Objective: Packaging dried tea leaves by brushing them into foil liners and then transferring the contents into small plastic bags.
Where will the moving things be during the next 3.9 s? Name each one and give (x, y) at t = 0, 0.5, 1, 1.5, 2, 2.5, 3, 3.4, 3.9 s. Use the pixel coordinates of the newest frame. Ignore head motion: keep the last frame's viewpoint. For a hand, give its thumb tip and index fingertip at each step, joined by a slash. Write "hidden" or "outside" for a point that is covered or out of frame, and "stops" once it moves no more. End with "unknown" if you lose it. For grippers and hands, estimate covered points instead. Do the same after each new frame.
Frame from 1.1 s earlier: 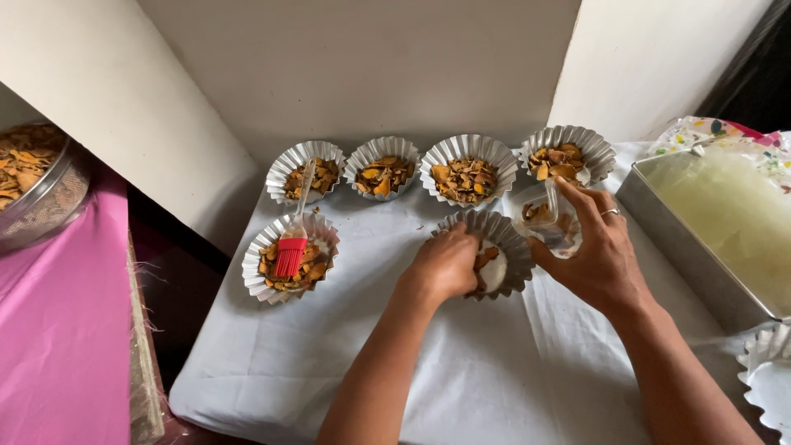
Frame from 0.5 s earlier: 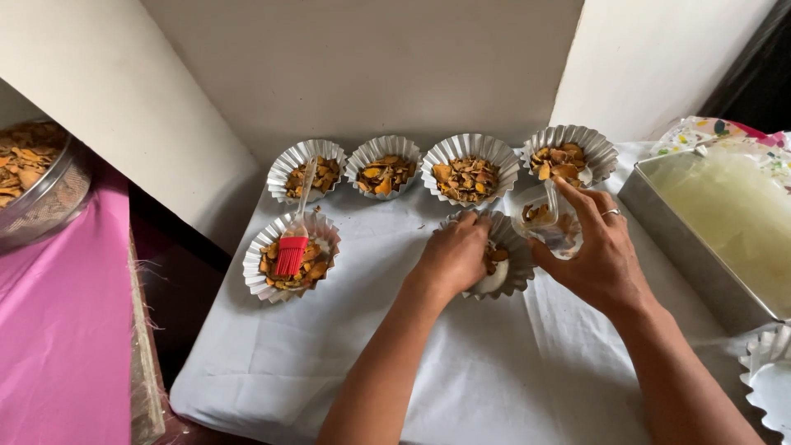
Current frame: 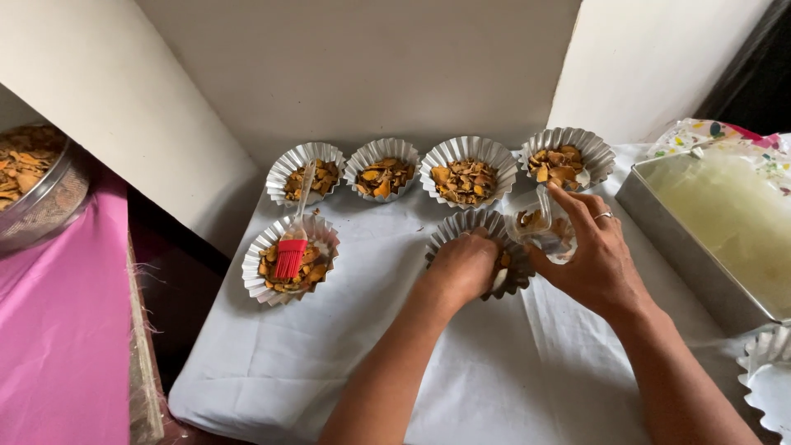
pinch of dried tea leaves: (503, 261) (503, 261) (503, 261) (503, 261) (503, 261) (500, 255) (503, 254) (507, 250) (485, 210)
left hand: (481, 273)/(491, 268) (488, 228)/(491, 228) (517, 223)/(524, 210) (500, 208)/(503, 197) (482, 267)/(478, 268) (480, 255)/(490, 261) (511, 251)/(486, 249) (507, 249)/(501, 252) (495, 218)/(491, 213)

